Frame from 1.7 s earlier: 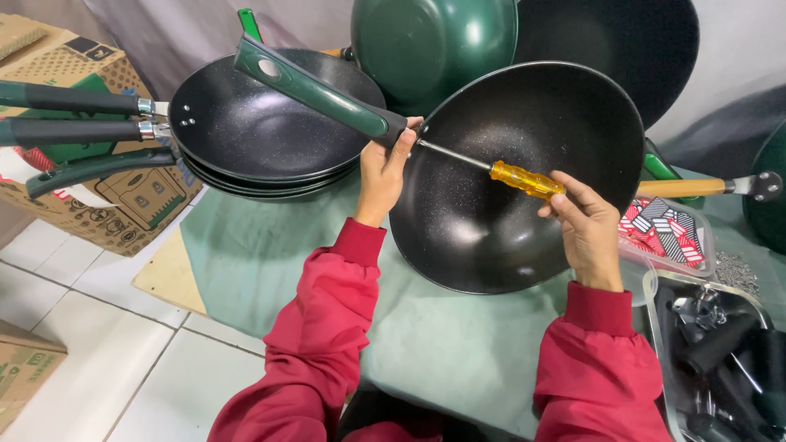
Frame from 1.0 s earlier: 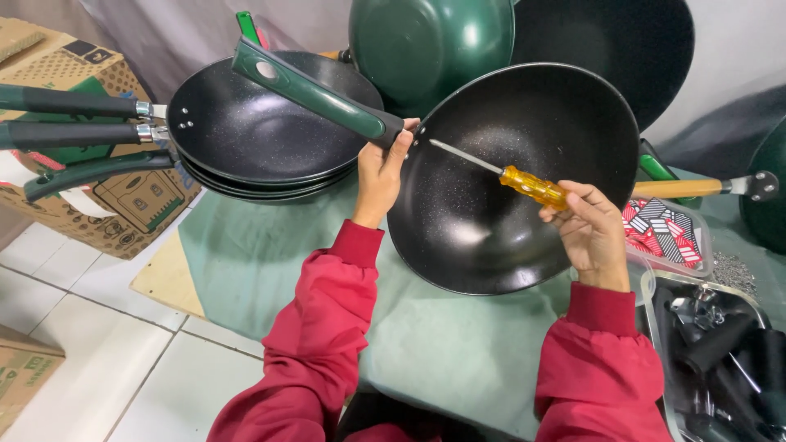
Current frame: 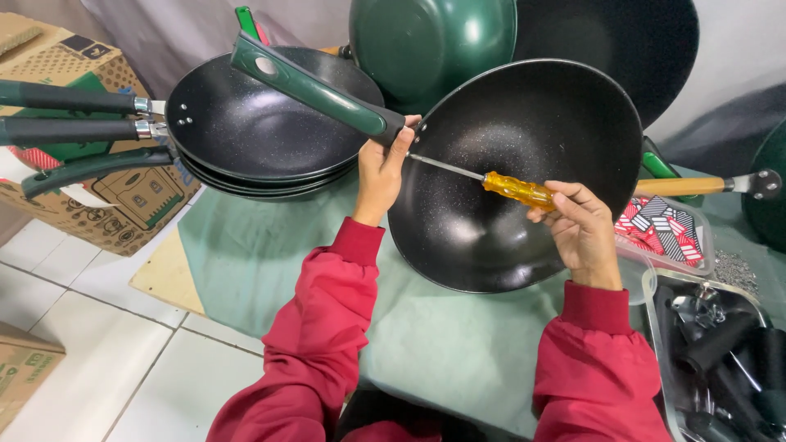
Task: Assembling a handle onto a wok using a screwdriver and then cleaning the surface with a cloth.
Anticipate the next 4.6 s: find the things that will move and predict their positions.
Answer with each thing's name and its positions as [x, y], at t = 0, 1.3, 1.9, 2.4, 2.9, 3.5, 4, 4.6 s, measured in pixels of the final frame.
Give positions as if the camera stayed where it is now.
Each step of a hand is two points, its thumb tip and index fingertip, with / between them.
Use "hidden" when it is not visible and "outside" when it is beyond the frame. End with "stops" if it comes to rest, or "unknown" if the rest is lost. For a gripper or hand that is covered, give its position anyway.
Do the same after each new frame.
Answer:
right hand: [556, 195]/[549, 182] [545, 211]/[548, 186] [543, 209]/[545, 185] [547, 206]/[548, 184] [543, 206]/[547, 183] [543, 207]/[543, 186] [552, 195]/[542, 186] [550, 197]/[546, 186]

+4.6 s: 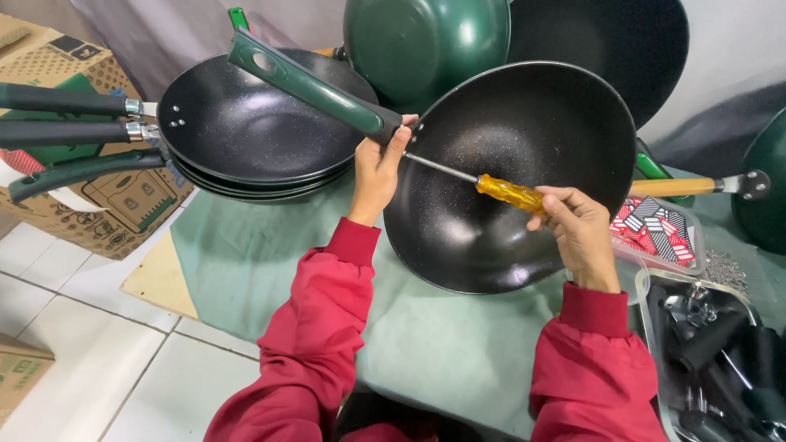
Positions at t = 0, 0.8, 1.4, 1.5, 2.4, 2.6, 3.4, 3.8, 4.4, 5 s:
right hand: [545, 199]/[540, 187] [538, 202]/[527, 197] [532, 207]/[529, 192] [537, 199]/[531, 186] [532, 209]/[532, 190] [539, 199]/[531, 188] [532, 206]/[528, 192] [536, 201]/[536, 188] [537, 206]/[536, 180] [549, 190]/[529, 189]

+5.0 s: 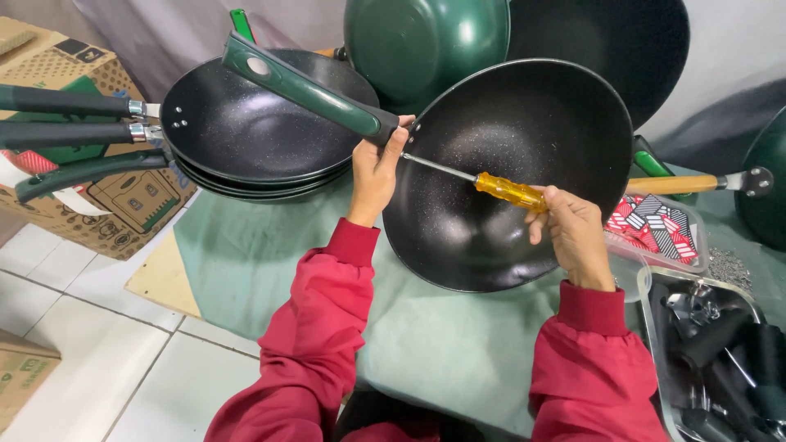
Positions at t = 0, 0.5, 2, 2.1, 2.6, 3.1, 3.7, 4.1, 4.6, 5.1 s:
right hand: [549, 189]/[530, 188] [542, 203]/[544, 176] [545, 193]/[534, 181] [540, 200]/[532, 183] [540, 201]/[538, 177] [539, 197]/[534, 176] [544, 191]/[533, 177] [536, 200]/[535, 176] [535, 202]/[536, 173] [547, 191]/[534, 181]

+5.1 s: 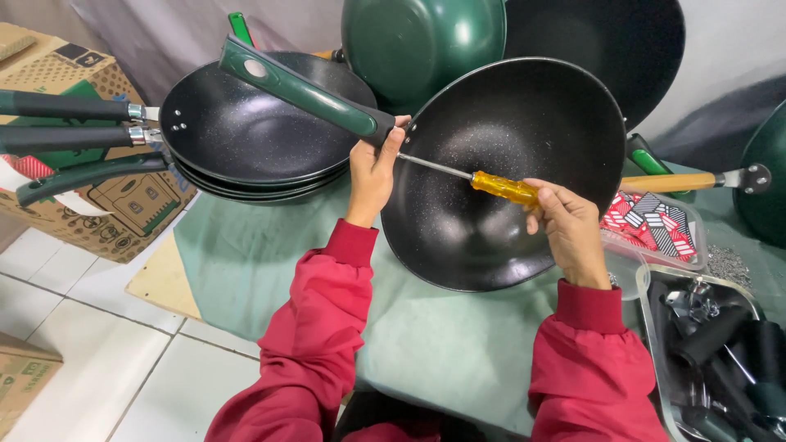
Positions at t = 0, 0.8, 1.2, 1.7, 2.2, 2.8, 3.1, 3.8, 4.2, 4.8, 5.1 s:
black wok with green handle: [502, 174] [502, 175] [502, 174] [503, 175] [503, 175] [499, 180] [500, 188] [508, 195] stops
yellow-handled screwdriver: [475, 179] [477, 179] [476, 177] [478, 179] [479, 177] [473, 182] [466, 187] [466, 201] stops
left hand: [396, 132]/[404, 119] [397, 133]/[406, 119] [395, 133]/[404, 120] [397, 130]/[406, 117] [396, 133]/[405, 120] [387, 138]/[398, 125] [377, 152]/[387, 139] [378, 160]/[390, 149] stops
right hand: [543, 190]/[530, 180] [544, 190]/[536, 172] [543, 193]/[536, 174] [549, 187]/[531, 179] [549, 190]/[542, 170] [548, 191]/[534, 178] [530, 207]/[529, 178] [533, 217]/[528, 197] [539, 216]/[531, 205] [535, 220]/[531, 202] [533, 222]/[535, 200]

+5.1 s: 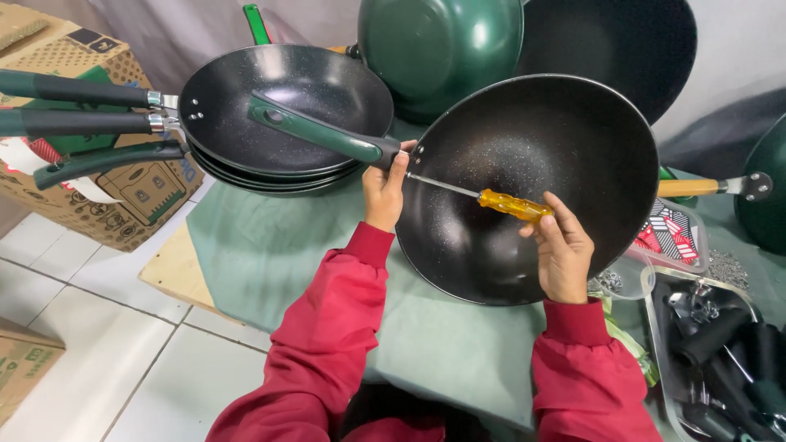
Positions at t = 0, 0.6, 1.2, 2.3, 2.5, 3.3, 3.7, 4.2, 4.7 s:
yellow-handled screwdriver: [483, 196] [483, 199] [481, 197] [477, 201] [477, 199] [478, 199] [477, 198] [478, 202] [568, 239]
right hand: [546, 217]/[548, 196] [548, 218]/[552, 197] [537, 218]/[546, 194] [535, 220]/[535, 197] [535, 225]/[537, 199] [542, 219]/[538, 198] [534, 220]/[536, 198] [534, 219]/[528, 203] [639, 265]/[632, 254]

